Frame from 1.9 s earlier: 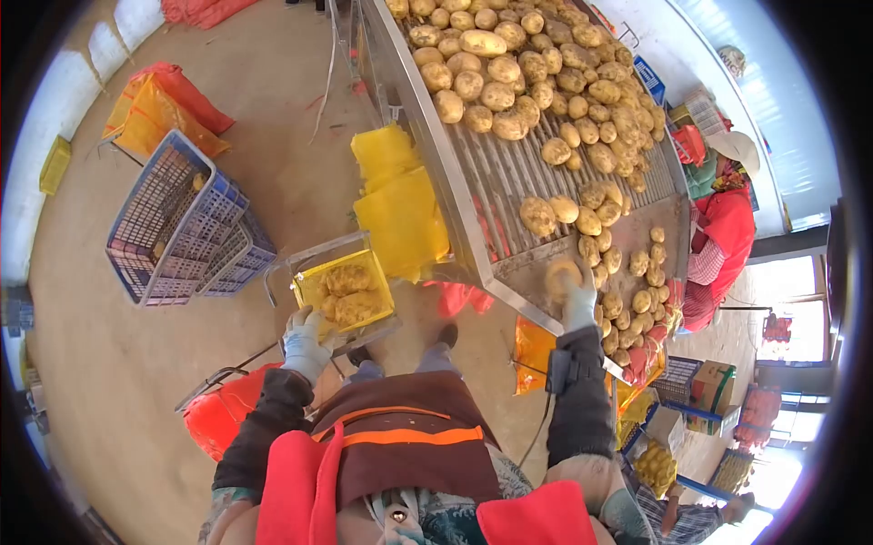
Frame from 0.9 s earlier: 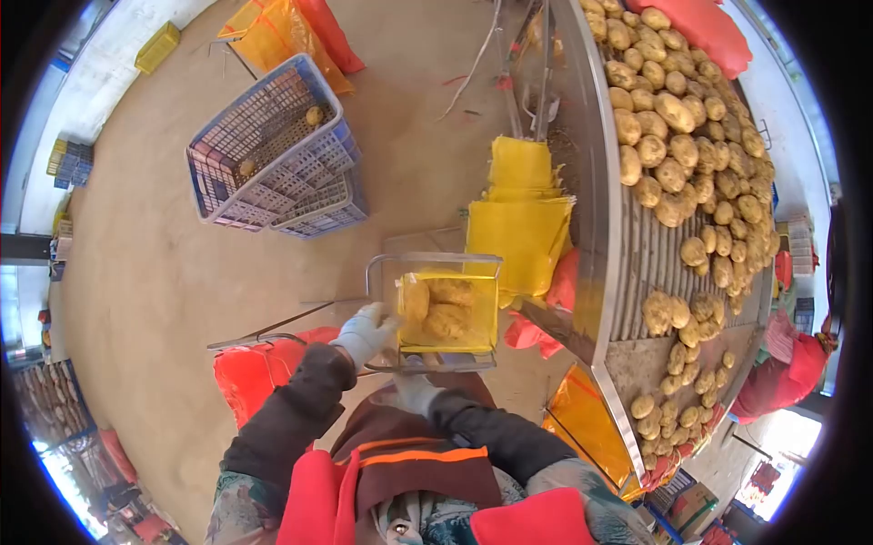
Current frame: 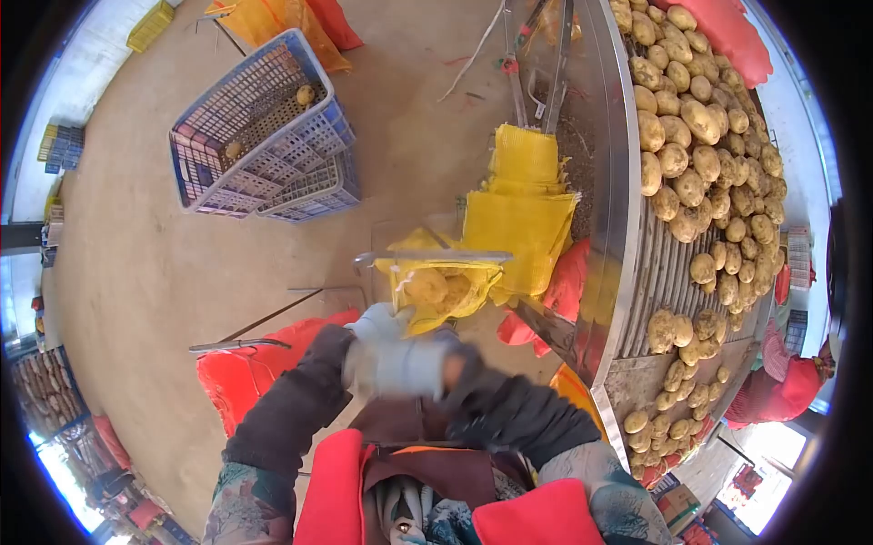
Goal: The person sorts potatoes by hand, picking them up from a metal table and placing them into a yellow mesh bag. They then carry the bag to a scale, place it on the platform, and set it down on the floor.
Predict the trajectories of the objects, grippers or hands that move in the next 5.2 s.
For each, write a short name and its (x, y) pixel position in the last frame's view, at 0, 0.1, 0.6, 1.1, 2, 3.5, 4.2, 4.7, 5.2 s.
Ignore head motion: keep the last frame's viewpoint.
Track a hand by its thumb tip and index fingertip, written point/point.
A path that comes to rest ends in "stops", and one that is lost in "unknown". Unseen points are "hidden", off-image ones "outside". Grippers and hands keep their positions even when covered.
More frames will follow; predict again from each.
yellow mesh bag: (436, 283) (461, 276) (458, 279) (466, 282) (517, 353) (554, 422) (535, 499) outside outside
metal bag stand with hinged rim: (434, 256) (440, 250) (440, 246) (438, 206) (438, 206) (438, 206) (438, 206) hidden hidden
pair of potatoes: (670, 330) (670, 330) (670, 330) (684, 331) (667, 375) (608, 506) (541, 535) outside outside
left hand: (415, 310)/(408, 320) (411, 303)/(413, 315) (407, 311)/(409, 324) (457, 320)/(455, 332) (505, 374)/(492, 371) (543, 448)/(530, 443) (546, 525)/(528, 527) outside outside
right hand: (358, 377)/(368, 370) (355, 274)/(369, 262) (352, 229)/(348, 225) (676, 277)/(703, 269) (639, 374)/(659, 372) (573, 485)/(585, 456) (499, 505)/(518, 503) outside outside

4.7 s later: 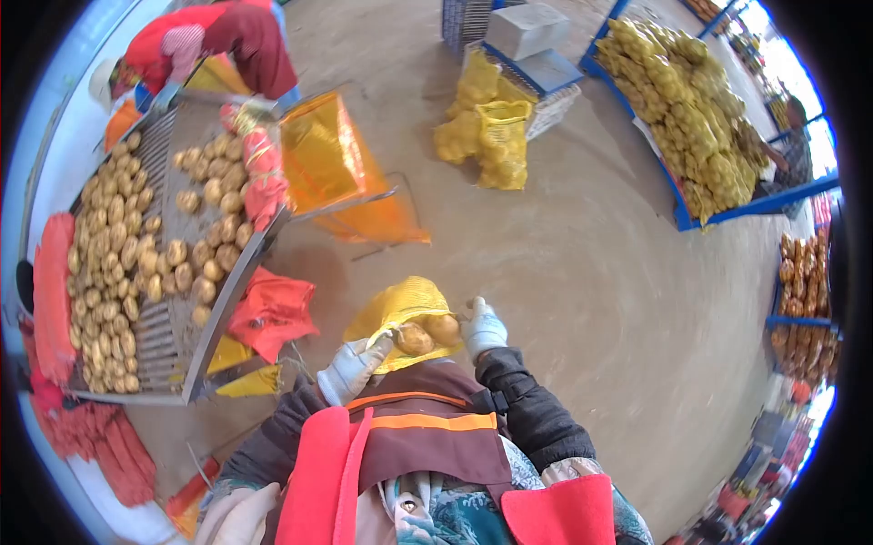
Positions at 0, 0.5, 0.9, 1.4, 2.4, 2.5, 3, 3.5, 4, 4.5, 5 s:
yellow mesh bag: (406, 324) (512, 215) (571, 131) (613, 63) (577, 3) (575, 2) (571, 7) (570, 8) (570, 8) (568, 13) (570, 15)
left hand: (389, 338)/(387, 362) (515, 201)/(513, 225) (555, 99)/(554, 115) (600, 54)/(602, 64) outside outside outside outside/(534, 1) outside (545, 2)/(528, 9) outside
right hand: (460, 314)/(473, 305) (562, 231)/(533, 251) (622, 140)/(613, 148) (641, 57)/(638, 63) outside outside outside outside outside outside outside

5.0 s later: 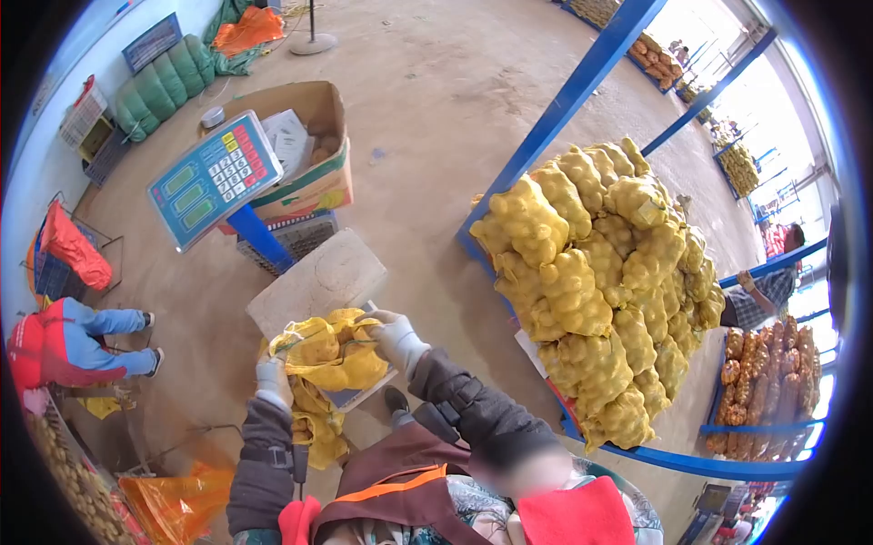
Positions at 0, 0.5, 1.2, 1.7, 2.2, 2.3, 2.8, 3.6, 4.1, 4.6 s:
yellow mesh bag: (331, 354) (334, 341) (344, 321) stops
left hand: (280, 342)/(282, 336) (293, 339)/(297, 330) (263, 416)/(258, 408) outside outside outside outside unknown
right hand: (367, 323)/(357, 316) (371, 328)/(358, 318) (408, 365)/(415, 351) (301, 539)/(303, 533) outside outside outside unknown

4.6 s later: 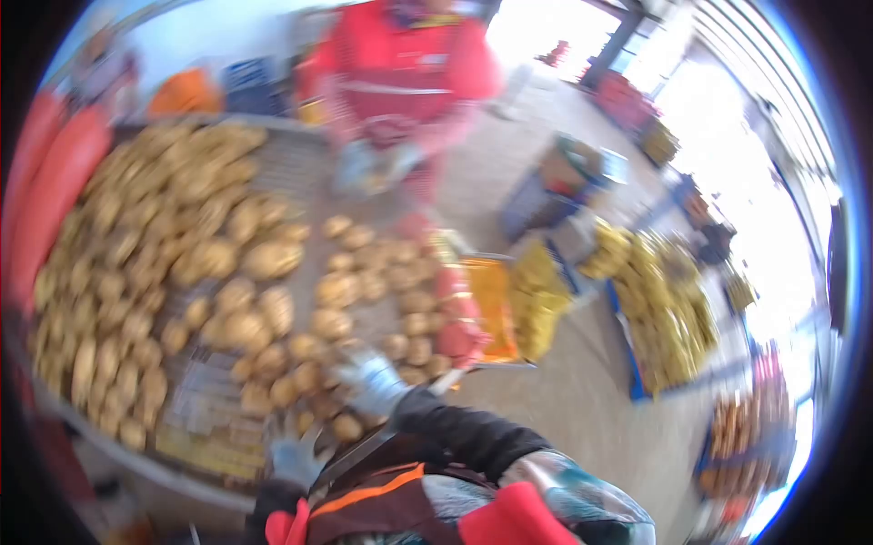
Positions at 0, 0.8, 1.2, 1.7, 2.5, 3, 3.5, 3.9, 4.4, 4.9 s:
bunch of potatoes: (293, 375) (311, 363) (309, 359) (305, 363) (343, 370) stops
left hand: (332, 452)/(317, 420) (267, 304)/(262, 295) (263, 306)/(257, 296) (253, 306)/(246, 291) (311, 358)/(292, 340) (312, 364)/(295, 347) (315, 362)/(306, 347) (312, 356)/(299, 344) (297, 348)/(287, 339) (303, 374)/(277, 356)
right hand: (341, 389)/(333, 369) (343, 382)/(329, 350) (342, 381)/(332, 352) (346, 383)/(332, 353) (346, 381)/(336, 357) (358, 373)/(351, 325) (377, 359)/(387, 307) (377, 348)/(386, 299) (373, 329)/(370, 301) (343, 321)/(347, 281)

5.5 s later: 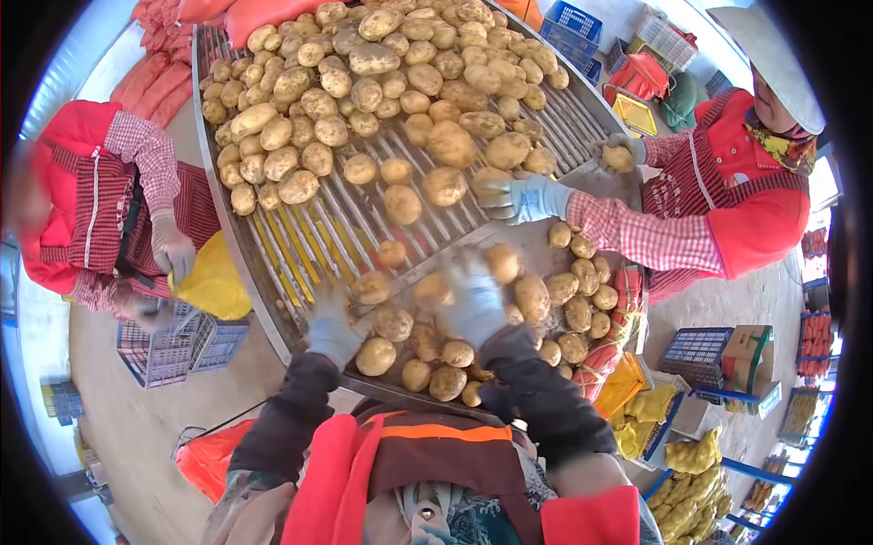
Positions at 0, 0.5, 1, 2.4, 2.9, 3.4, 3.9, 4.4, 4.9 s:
bunch of potatoes: (416, 334) (388, 349) (411, 347) hidden hidden hidden hidden hidden hidden
large round potato: hidden hidden hidden (251, 386) (192, 451) (189, 464) (164, 447) (84, 409) hidden
small round potato: hidden hidden hidden (259, 424) (228, 465) (221, 470) (193, 456) (126, 435) (205, 503)
left hand: (363, 314)/(344, 282) (349, 330)/(344, 308) (336, 318)/(336, 318) (220, 391)/(262, 377) (193, 449)/(216, 429) (192, 467)/(203, 444) (169, 449)/(179, 434) (110, 439)/(115, 420) (194, 505)/(198, 500)
right hand: (435, 285)/(447, 251) (379, 261)/(372, 243) (443, 301)/(449, 281) (278, 369)/(272, 338) (284, 402)/(272, 393) (298, 403)/(292, 395) (299, 398)/(296, 394) (302, 397)/(300, 392) (299, 397)/(293, 391)

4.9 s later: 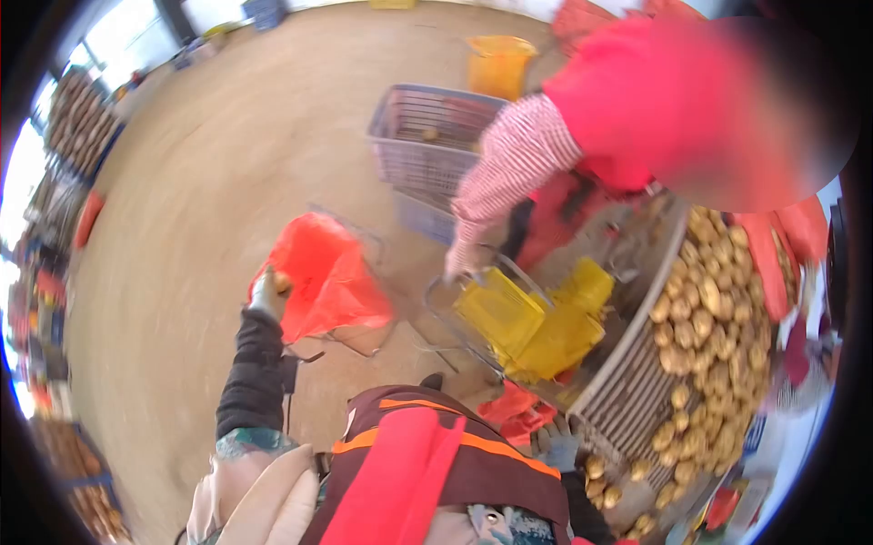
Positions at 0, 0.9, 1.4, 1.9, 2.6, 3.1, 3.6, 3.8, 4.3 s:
medium potato: hidden (568, 491) (630, 454) (640, 473) (641, 486) (585, 458) (494, 316) hidden hidden
large oblong potato: hidden (687, 440) (687, 440) (687, 440) (622, 476) (585, 433) (497, 313) hidden hidden
large oval potato: hidden (686, 472) (686, 472) (686, 472) (668, 472) (636, 466) hidden hidden hidden
left hand: (268, 267)/(277, 269) (556, 499)/(585, 485) (646, 432)/(642, 440) (649, 477)/(665, 454) (663, 468)/(649, 488) (619, 433)/(611, 451) (494, 314)/(492, 312) (522, 313)/(516, 295) (676, 414)/(696, 410)
right hand: (534, 434)/(539, 427) (597, 512)/(607, 513) (675, 455)/(685, 448) (670, 466)/(676, 466) (665, 476)/(685, 469) (668, 473)/(651, 452) (520, 340)/(521, 330) (590, 418)/(611, 405) (644, 478)/(665, 471)

